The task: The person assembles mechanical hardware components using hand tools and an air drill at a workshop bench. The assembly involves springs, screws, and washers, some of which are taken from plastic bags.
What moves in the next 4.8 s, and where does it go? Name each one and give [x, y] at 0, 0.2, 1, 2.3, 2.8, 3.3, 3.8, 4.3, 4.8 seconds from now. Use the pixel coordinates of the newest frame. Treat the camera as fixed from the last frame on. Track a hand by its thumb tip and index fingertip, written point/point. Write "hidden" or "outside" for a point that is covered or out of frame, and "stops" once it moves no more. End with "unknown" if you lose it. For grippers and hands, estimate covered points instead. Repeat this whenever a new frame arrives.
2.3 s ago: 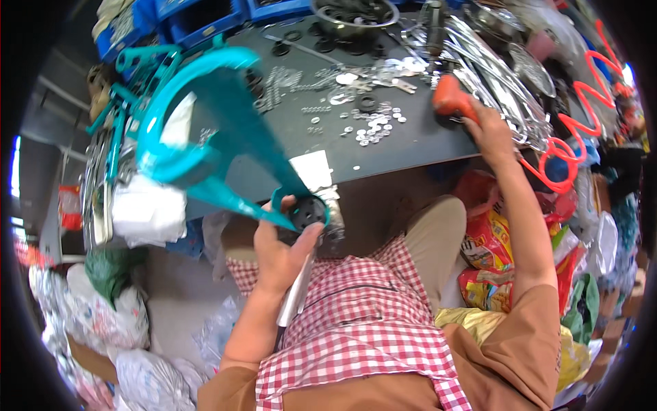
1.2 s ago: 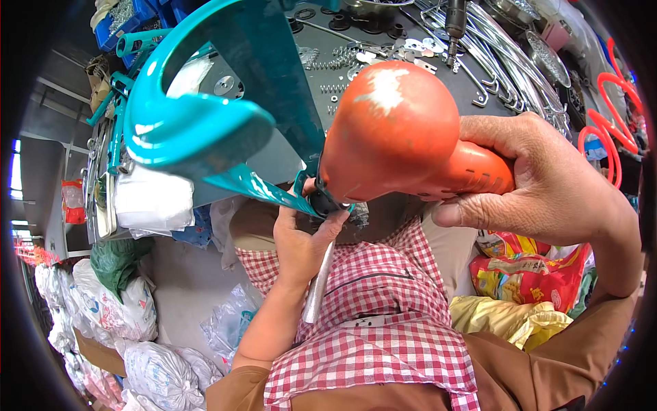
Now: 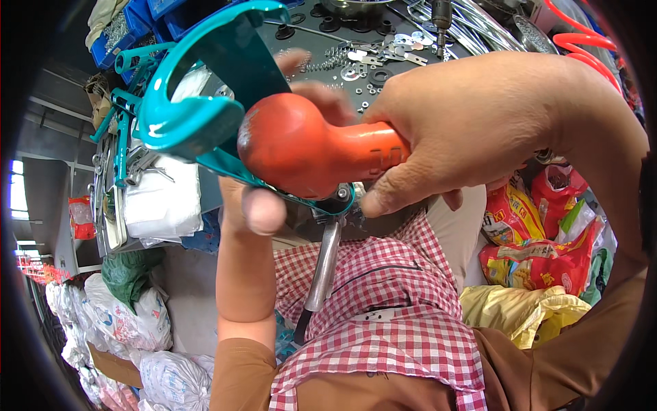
teal caulking gun: [241, 113] [234, 106] [234, 117] [231, 101] [238, 110] [233, 118] [240, 110] [263, 144] [271, 160]
orange air drill: [313, 149] [318, 148] [310, 149] [302, 138] [316, 146] [316, 150] [320, 144] [441, 73] [466, 81]
left hand: [297, 218]/[290, 78] [305, 231]/[302, 81] [311, 256]/[302, 100] [301, 247]/[296, 85] [314, 233]/[300, 91] [324, 214]/[292, 87] [329, 205]/[287, 85] [333, 186]/[315, 130] [339, 200]/[323, 147]
right hand: [361, 218]/[407, 178] [363, 217]/[420, 181] [370, 203]/[413, 177] [398, 173]/[435, 161] [377, 195]/[436, 177] [378, 200]/[426, 172] [385, 192]/[418, 160] [480, 93]/[467, 61] [473, 96]/[480, 74]

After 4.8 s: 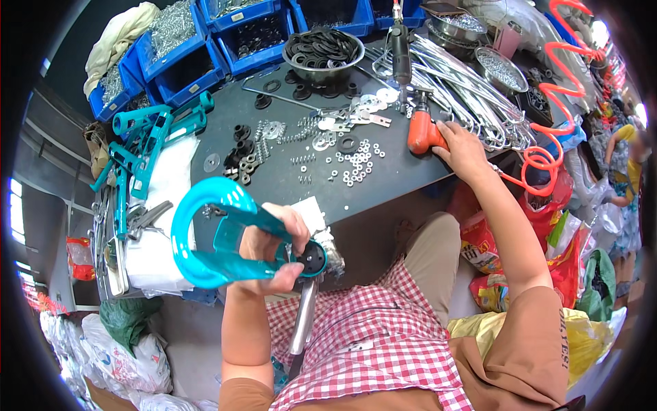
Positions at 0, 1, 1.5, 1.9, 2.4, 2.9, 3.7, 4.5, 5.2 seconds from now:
teal caulking gun: [251, 241] [256, 300] [263, 291] [269, 300] [274, 279] [273, 281] [274, 264] [222, 283] [150, 306]
round metal plunger disc: [321, 143] [321, 143] hidden hidden hidden [322, 150] [301, 266] [295, 311] [234, 332]
left hand: [307, 269]/[291, 229] [311, 278]/[276, 246] [333, 290]/[301, 235] [329, 287]/[295, 250] [324, 277]/[301, 253] [323, 277]/[305, 257] [327, 279]/[300, 242] [268, 312]/[260, 213] unknown
right hand: [436, 147]/[441, 124] [332, 347]/[309, 345] [322, 150]/[322, 147] [319, 139]/[318, 138] [327, 150]/[320, 137] [331, 154]/[325, 139] [333, 274]/[330, 269] [368, 254]/[360, 256] [393, 262]/[381, 273]

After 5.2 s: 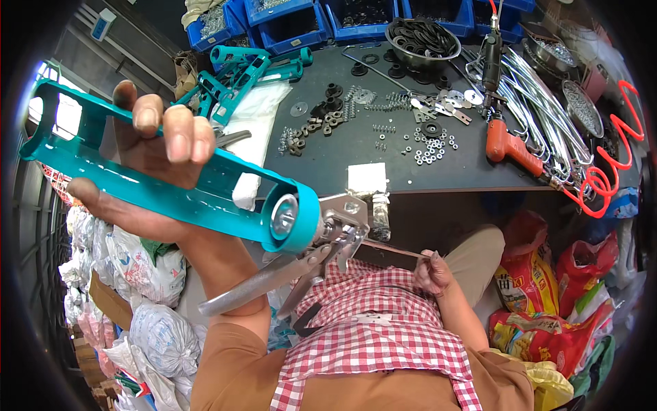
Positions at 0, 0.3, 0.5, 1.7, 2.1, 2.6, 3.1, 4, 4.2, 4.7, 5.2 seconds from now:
teal caulking gun: [210, 190] [239, 185] [297, 204] [343, 181] [354, 162] [350, 165] [337, 168] [327, 174] [323, 213] [213, 268] [227, 237]
black air screwdriver: [492, 62] [492, 62] [492, 62] [485, 42] outside outside [470, 19] [490, 97] [500, 98] [485, 80] [485, 80]
round metal plunger disc: [284, 216] [300, 199] [227, 155] [337, 147] [360, 118] [349, 110] [313, 120] [272, 138] [270, 214] [94, 279] [141, 265]
left hand: [71, 198]/[139, 71] [123, 211]/[239, 65] [259, 249]/[340, 169] [367, 196]/[362, 164] [372, 186]/[371, 163] [369, 183]/[368, 155] [357, 185]/[356, 155] [354, 191]/[353, 161] [352, 220]/[351, 184] [164, 293]/[161, 257] [172, 253]/[182, 229]
right hand: [435, 251]/[421, 258] [413, 236]/[409, 249] [389, 240]/[390, 255] [480, 17]/[479, 22] unknown

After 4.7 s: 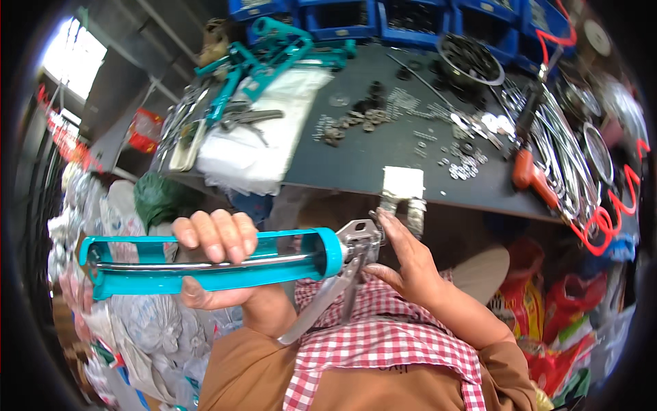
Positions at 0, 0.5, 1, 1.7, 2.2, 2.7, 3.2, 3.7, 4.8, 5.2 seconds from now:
teal caulking gun: [257, 262] [254, 222] [421, 196] [406, 191] [397, 192] [335, 208] [362, 201] [331, 245] [335, 213] [238, 297]
round metal plunger disc: [93, 263] [143, 241] hidden hidden hidden hidden hidden hidden hidden hidden
clear plastic bag: hidden hidden [241, 156] [241, 156] [243, 155] [223, 166] [280, 177] [262, 190] [363, 167] [230, 272]
left hand: [190, 288]/[189, 242] [187, 234]/[202, 207] [195, 136]/[185, 134] [224, 190]/[222, 177] [218, 146]/[216, 149] [230, 181]/[243, 180] [234, 156]/[245, 162] [258, 148]/[255, 148] [348, 292]/[332, 244] [262, 304]/[260, 300]
right hand: [367, 270]/[380, 220] [310, 239]/[307, 200] [453, 163]/[419, 153] [431, 148]/[398, 153] [424, 149]/[392, 152] [338, 229]/[325, 203] [357, 212]/[353, 192] [311, 238]/[326, 213] [339, 180]/[323, 186] [339, 291]/[319, 277]

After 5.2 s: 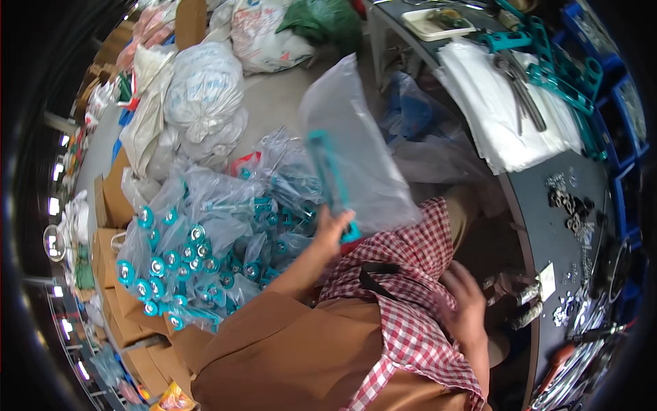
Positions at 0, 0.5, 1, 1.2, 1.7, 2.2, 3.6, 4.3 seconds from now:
clear plastic bag: [354, 154] [301, 173] hidden hidden hidden hidden hidden hidden
metal trigger handle: [521, 87] [521, 87] [521, 87] [520, 91] [580, 255] [533, 288] [567, 254] [559, 259]
left hand: [350, 212]/[343, 202] [290, 160]/[276, 166] [531, 107]/[541, 100] [520, 103]/[528, 105] [548, 267]/[570, 241] [515, 270]/[537, 254] [545, 273]/[553, 261] [551, 258]/[545, 257]
right hand: [444, 295]/[452, 272] [509, 298]/[521, 285] [524, 290]/[536, 282] [523, 290]/[536, 282] [558, 306]/[567, 275] [526, 295]/[532, 287] [542, 278]/[550, 278] [574, 307]/[573, 308]

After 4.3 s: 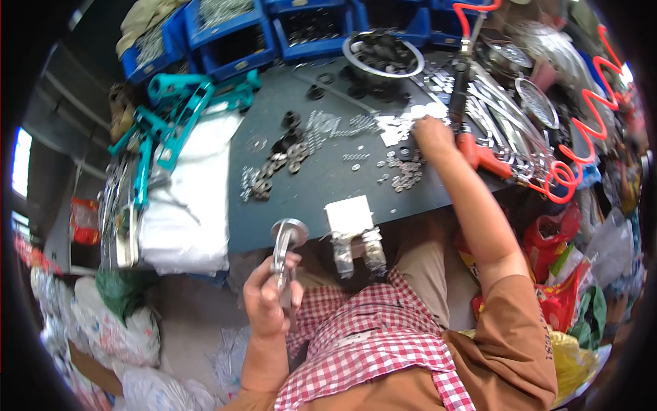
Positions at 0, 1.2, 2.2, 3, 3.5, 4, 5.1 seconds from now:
metal trigger handle: [284, 257] [290, 243] [275, 280] [279, 273] [304, 265] [302, 282] [276, 242]
flat metal release plate: hidden [323, 305] [269, 279] [272, 277] [300, 264] hidden [294, 261]
hooked steel rod: hidden hidden hidden hidden hidden [496, 133] [352, 265]
small metal drive block: hidden hidden [318, 158] [289, 252] [313, 258] hidden [270, 247]
left hand: [274, 278]/[289, 259] [294, 277]/[298, 253] [279, 302]/[272, 268] [270, 306]/[271, 261] [303, 308]/[299, 263] [305, 318]/[283, 269] [302, 275]/[260, 244]
right hand: [420, 130]/[422, 128] [335, 323]/[334, 324] [324, 166]/[318, 160] [295, 258]/[299, 254] [319, 261]/[316, 259] [496, 145]/[500, 141] [405, 283]/[391, 268]

